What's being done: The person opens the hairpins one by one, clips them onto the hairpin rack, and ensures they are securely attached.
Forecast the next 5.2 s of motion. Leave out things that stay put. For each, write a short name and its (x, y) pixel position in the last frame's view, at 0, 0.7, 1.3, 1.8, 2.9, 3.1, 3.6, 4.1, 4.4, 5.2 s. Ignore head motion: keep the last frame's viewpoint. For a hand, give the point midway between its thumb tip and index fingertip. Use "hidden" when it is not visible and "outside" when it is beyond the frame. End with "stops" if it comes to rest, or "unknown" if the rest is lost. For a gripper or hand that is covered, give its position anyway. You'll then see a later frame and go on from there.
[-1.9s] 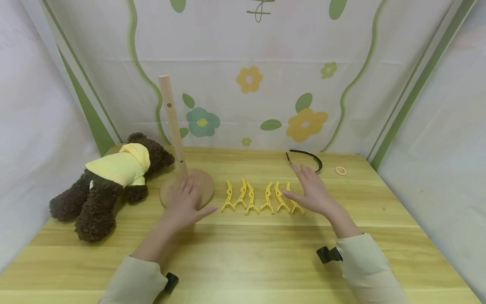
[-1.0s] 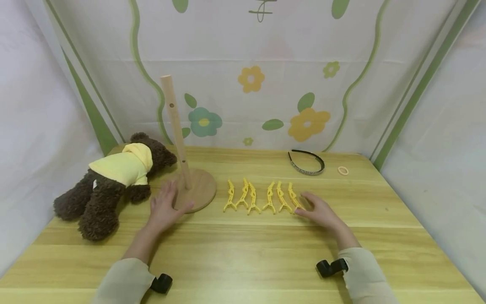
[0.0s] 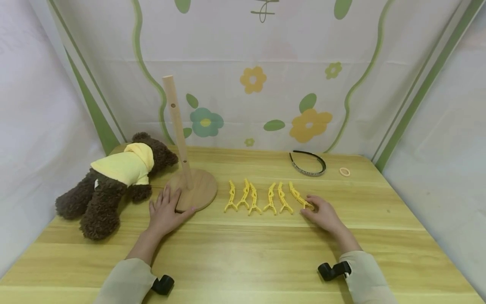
yellow hair clip: (298, 196) (305, 193) (297, 178) (275, 172) (221, 176) (213, 177) (195, 179) stops
right hand: (304, 207) (318, 203) (312, 185) (289, 175) (234, 175) (227, 177) (210, 179) (203, 180) (202, 180) (206, 174)

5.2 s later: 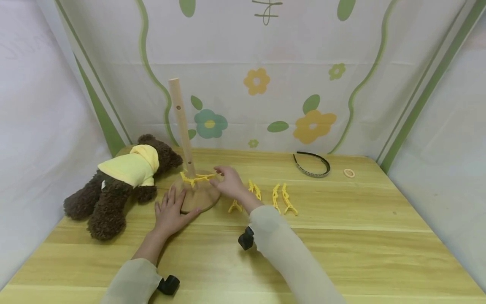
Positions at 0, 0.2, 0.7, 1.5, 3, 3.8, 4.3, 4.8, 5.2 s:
yellow hair clip: (286, 198) (286, 198) (286, 198) (286, 198) (298, 194) (277, 172) (251, 166) (224, 166) (206, 166)
right hand: (211, 175) (221, 173) (261, 178) (292, 204) (312, 200) (291, 174) (264, 168) (238, 167) (221, 168)

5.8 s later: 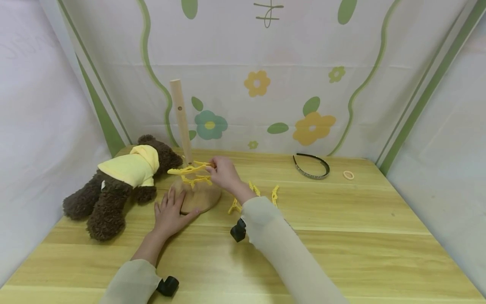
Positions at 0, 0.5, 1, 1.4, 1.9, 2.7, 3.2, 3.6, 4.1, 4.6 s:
yellow hair clip: (275, 196) (275, 196) (275, 196) (275, 196) (275, 196) (275, 196) (275, 198) (277, 199) (282, 196) (283, 180)
right hand: (206, 168) (204, 167) (204, 166) (215, 163) (252, 173) (279, 202) (280, 209) (282, 208) (289, 204) (295, 186)

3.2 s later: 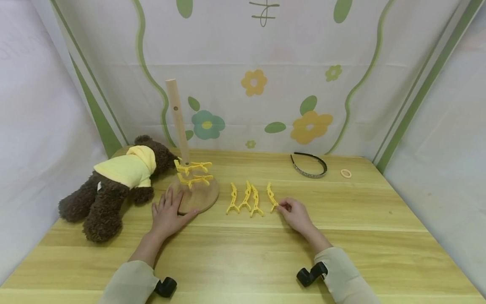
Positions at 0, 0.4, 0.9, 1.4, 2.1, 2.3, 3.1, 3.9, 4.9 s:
yellow hair clip: (272, 198) (274, 198) (279, 196) (280, 179) (250, 163) (239, 157) (193, 159) (187, 156) (189, 156)
right hand: (278, 208) (280, 208) (287, 203) (292, 185) (265, 166) (253, 161) (210, 159) (199, 157) (216, 156)

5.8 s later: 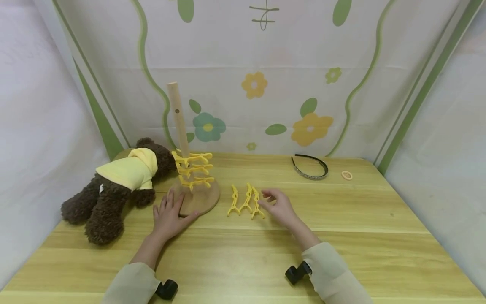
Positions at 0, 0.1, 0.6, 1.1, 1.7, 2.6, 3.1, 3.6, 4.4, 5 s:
yellow hair clip: (257, 202) (257, 202) (258, 200) (261, 198) (267, 195) (274, 175) (264, 151) (225, 142) (190, 143) (187, 145)
right hand: (259, 199) (260, 205) (265, 213) (266, 212) (276, 205) (287, 181) (278, 158) (239, 148) (202, 146) (198, 147)

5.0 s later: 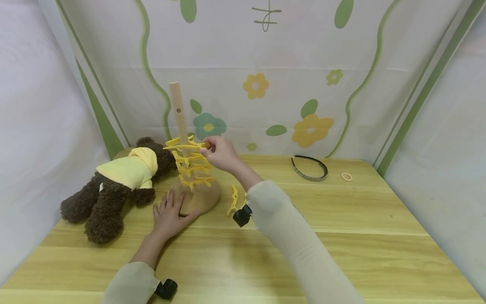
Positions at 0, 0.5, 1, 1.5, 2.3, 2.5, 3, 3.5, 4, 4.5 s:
yellow hair clip: (247, 197) (247, 197) (247, 197) (247, 197) (247, 197) (249, 197) (250, 196) (251, 194) (257, 193) (261, 179)
right hand: (199, 147) (200, 144) (226, 159) (245, 193) (250, 209) (257, 206) (254, 209) (258, 205) (265, 201) (275, 182)

